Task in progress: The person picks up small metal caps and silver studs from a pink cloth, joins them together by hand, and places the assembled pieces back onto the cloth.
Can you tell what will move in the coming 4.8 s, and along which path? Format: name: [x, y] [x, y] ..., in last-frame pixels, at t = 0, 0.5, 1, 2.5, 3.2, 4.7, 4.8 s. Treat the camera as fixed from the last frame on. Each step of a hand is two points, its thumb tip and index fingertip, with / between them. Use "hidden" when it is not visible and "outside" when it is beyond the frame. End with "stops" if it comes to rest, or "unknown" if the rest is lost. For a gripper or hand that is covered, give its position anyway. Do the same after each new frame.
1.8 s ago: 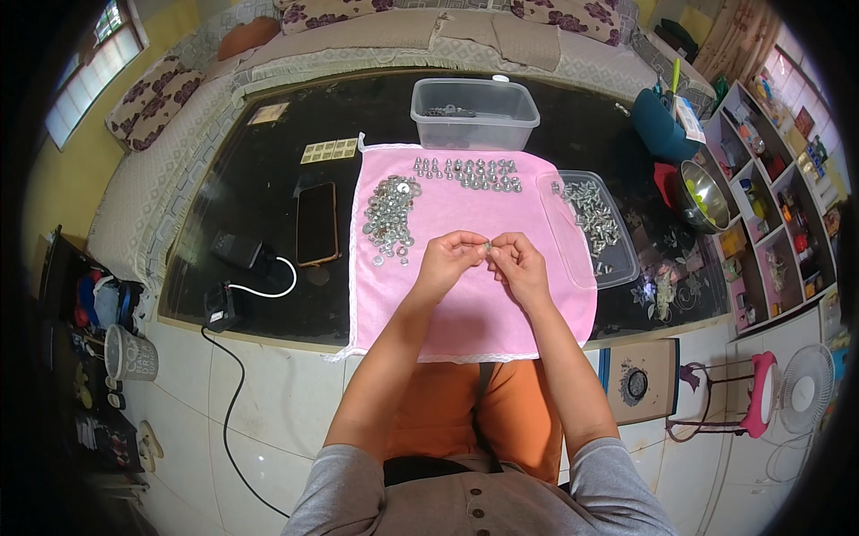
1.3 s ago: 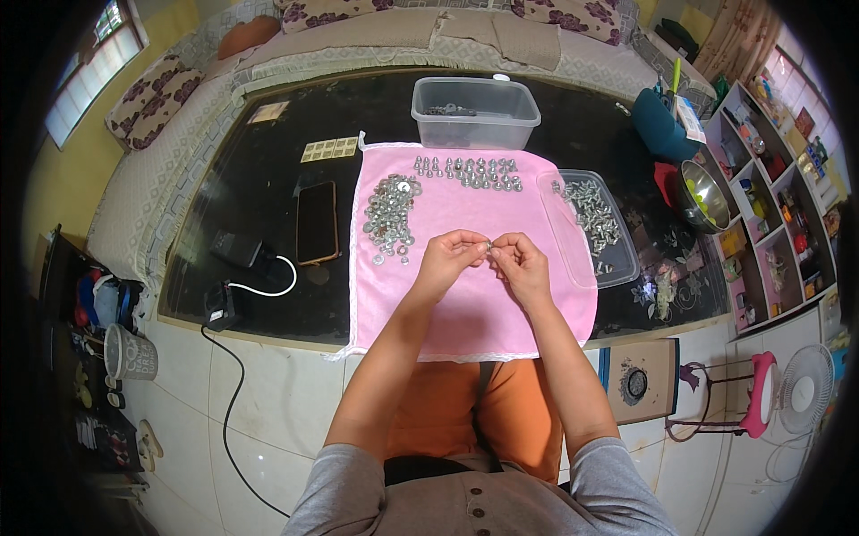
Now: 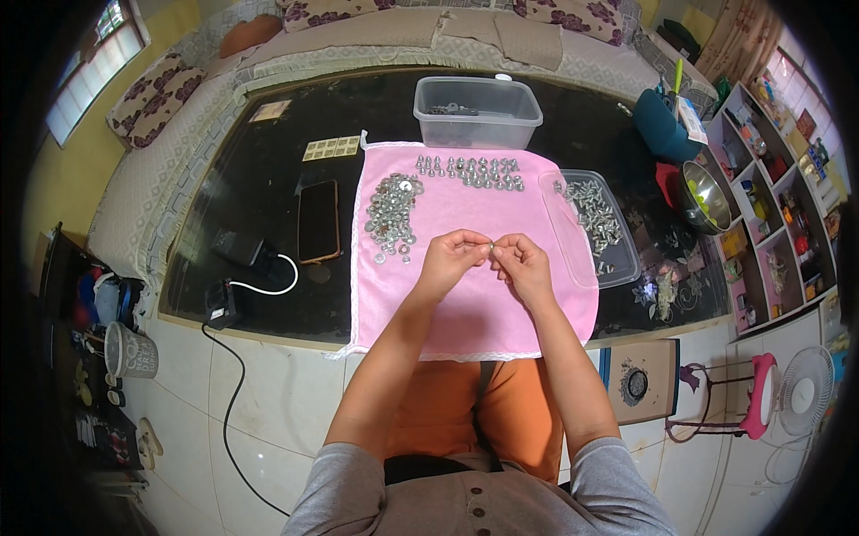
silver stud with metal cap: [491, 245] [491, 244] [491, 244] [490, 246] [482, 234] [523, 193] [523, 193]
left hand: [485, 248]/[486, 242] [484, 248]/[485, 242] [484, 248]/[485, 242] [486, 250]/[485, 242] [476, 237]/[476, 231] [466, 229]/[463, 222] [451, 252]/[451, 245]

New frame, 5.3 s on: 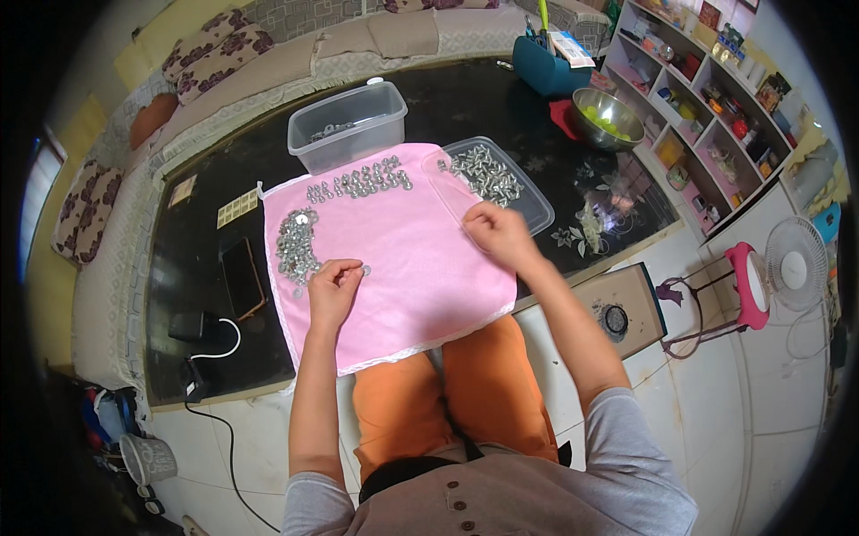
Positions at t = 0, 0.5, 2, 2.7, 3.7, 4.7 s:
flat round metal cap: [366, 269] [366, 271] [355, 260] [360, 257] [365, 245] [363, 248]
small metal nut: hidden hidden hidden hidden [322, 283] [322, 264]
left hand: [359, 270]/[357, 265] [359, 270]/[357, 264] [352, 262]/[349, 257] [355, 263]/[353, 258] [309, 289]/[305, 274] [324, 272]/[320, 262]
right hand: [470, 226]/[469, 223] [503, 213]/[503, 207] [363, 256]/[366, 257] [365, 258]/[365, 255] [371, 246]/[369, 245] [369, 249]/[367, 246]

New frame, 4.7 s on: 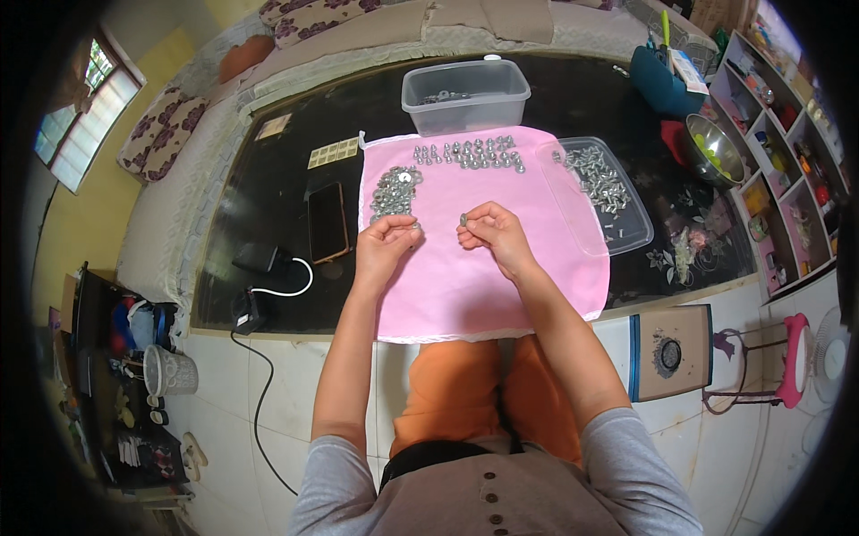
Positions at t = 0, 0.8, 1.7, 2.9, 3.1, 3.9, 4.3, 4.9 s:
small metal nut: [417, 226] [458, 222] stops
left hand: [418, 234]/[417, 223] [451, 225]/[454, 217] [453, 229]/[454, 220] stops
right hand: [470, 222]/[468, 219] [470, 224]/[468, 222] [468, 227]/[466, 225] [467, 228]/[467, 226] [468, 228]/[467, 226] [468, 224]/[467, 237] stops

